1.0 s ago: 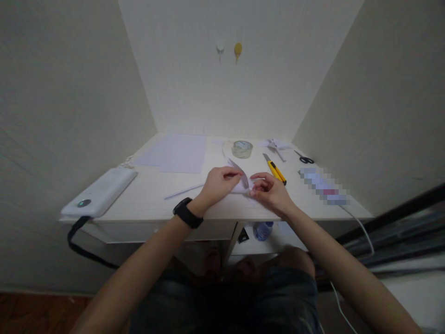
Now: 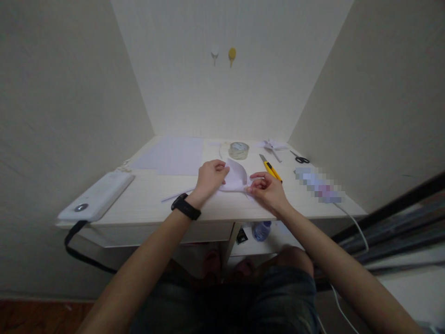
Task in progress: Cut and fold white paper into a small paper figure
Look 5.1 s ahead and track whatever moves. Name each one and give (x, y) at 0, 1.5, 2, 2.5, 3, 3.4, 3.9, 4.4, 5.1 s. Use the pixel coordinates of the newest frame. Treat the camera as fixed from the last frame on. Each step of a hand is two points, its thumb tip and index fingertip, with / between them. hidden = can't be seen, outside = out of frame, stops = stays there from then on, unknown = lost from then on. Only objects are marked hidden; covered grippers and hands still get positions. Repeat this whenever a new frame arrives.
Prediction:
left hand: (229, 169)/(228, 168) (239, 178)/(242, 180) (240, 174)/(240, 167) (242, 177)/(243, 167) (243, 178)/(243, 168) (243, 178)/(244, 169) (242, 178)/(243, 168) (244, 178)/(244, 168) (244, 178)/(245, 171)
right hand: (246, 189)/(251, 178) (247, 183)/(246, 182) (250, 181)/(244, 184) (252, 184)/(245, 183) (245, 191)/(240, 184) (246, 188)/(243, 183) (248, 188)/(243, 184) (246, 186)/(244, 180) (247, 182)/(246, 178)

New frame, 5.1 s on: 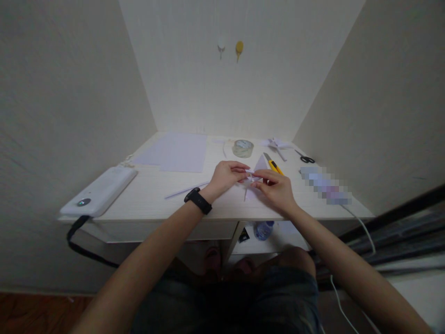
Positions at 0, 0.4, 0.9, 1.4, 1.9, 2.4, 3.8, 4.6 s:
left hand: (249, 176)/(250, 169) (249, 178)/(250, 169) (248, 179)/(248, 170) (250, 180)/(250, 171) (254, 183)/(252, 169) (247, 164)/(242, 163) (245, 168)/(237, 159) (246, 177)/(249, 173)
right hand: (252, 181)/(251, 177) (252, 181)/(253, 177) (251, 183)/(253, 178) (254, 181)/(255, 175) (253, 180)/(256, 172) (255, 172)/(259, 163) (252, 178)/(252, 171) (251, 179)/(252, 175)

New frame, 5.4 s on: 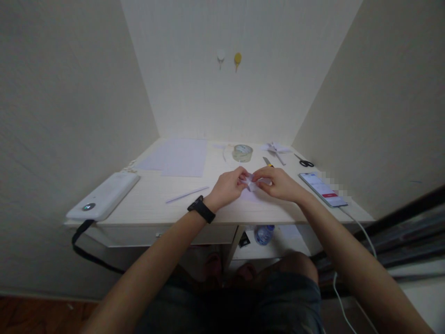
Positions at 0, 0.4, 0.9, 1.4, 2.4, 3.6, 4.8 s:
folded white paper pinwheel: (250, 186) (250, 186) (250, 185) (252, 186) (246, 177) (248, 184) (244, 185)
left hand: (244, 185)/(249, 178) (244, 186)/(248, 178) (247, 186)/(246, 178) (248, 187)/(249, 179) (245, 173)/(244, 166) (249, 186)/(248, 187) (239, 178)/(243, 178)
right hand: (259, 183)/(253, 185) (257, 182)/(254, 184) (256, 181)/(251, 184) (259, 174)/(256, 173) (248, 179)/(255, 157) (258, 189)/(249, 178) (253, 183)/(249, 173)

